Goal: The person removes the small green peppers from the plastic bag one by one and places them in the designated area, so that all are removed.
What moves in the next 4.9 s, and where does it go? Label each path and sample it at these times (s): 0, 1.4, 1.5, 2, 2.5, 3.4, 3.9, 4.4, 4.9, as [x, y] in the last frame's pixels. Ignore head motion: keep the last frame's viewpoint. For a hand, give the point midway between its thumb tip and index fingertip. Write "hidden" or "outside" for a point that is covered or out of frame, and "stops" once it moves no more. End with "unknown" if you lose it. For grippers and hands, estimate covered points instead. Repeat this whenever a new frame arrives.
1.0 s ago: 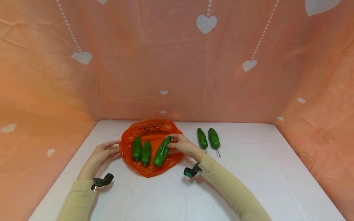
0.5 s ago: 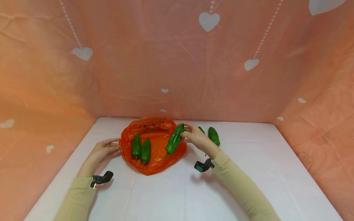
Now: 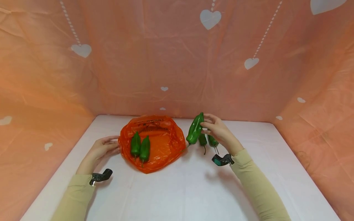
green pepper: [195, 129] [228, 135] [229, 136] [230, 136] [228, 136] [226, 137] stops
right hand: [198, 120] [226, 125] [227, 126] [229, 128] [226, 128] [224, 130] stops

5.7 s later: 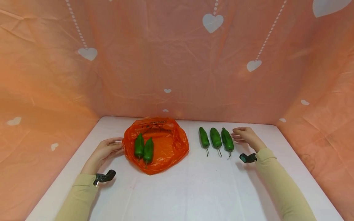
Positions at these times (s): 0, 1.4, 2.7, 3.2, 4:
right hand: [231, 131] [205, 124] [166, 135] [159, 136] [152, 138]

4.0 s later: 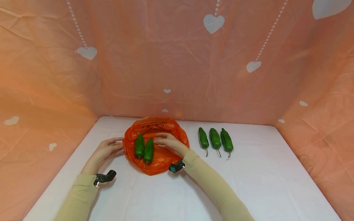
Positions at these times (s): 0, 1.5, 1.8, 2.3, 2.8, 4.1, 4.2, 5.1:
green pepper: [149, 151] [151, 153] [150, 153] [150, 153] [152, 153] [157, 148] [159, 146] [172, 138]
right hand: [153, 138] [147, 144] [145, 145] [143, 146] [144, 145] [151, 141] [152, 138] [166, 130]

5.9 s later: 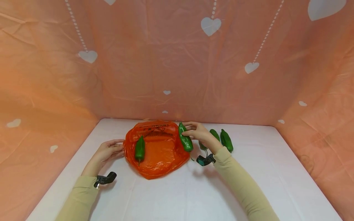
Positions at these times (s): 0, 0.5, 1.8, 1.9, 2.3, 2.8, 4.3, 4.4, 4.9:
green pepper: [185, 138] [192, 139] [215, 136] [215, 137] [224, 134] [232, 134] [237, 143] stops
right hand: [180, 130] [187, 130] [212, 128] [214, 128] [221, 125] [229, 126] [235, 135] stops

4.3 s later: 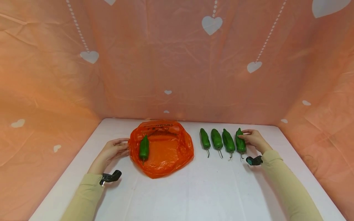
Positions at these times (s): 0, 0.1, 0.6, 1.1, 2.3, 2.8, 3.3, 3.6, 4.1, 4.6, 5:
right hand: [238, 134] [237, 134] [236, 135] [236, 136] [236, 136] [238, 133] [241, 126] [237, 122] [217, 122] [198, 124] [183, 129]

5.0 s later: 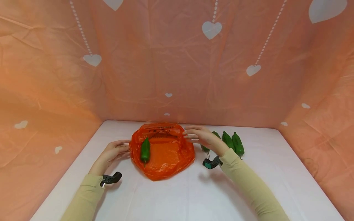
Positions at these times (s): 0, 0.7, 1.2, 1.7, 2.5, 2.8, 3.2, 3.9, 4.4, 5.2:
right hand: [184, 130] [166, 141] [160, 144] [155, 144] [149, 143] [148, 143] [146, 144] [144, 147] stops

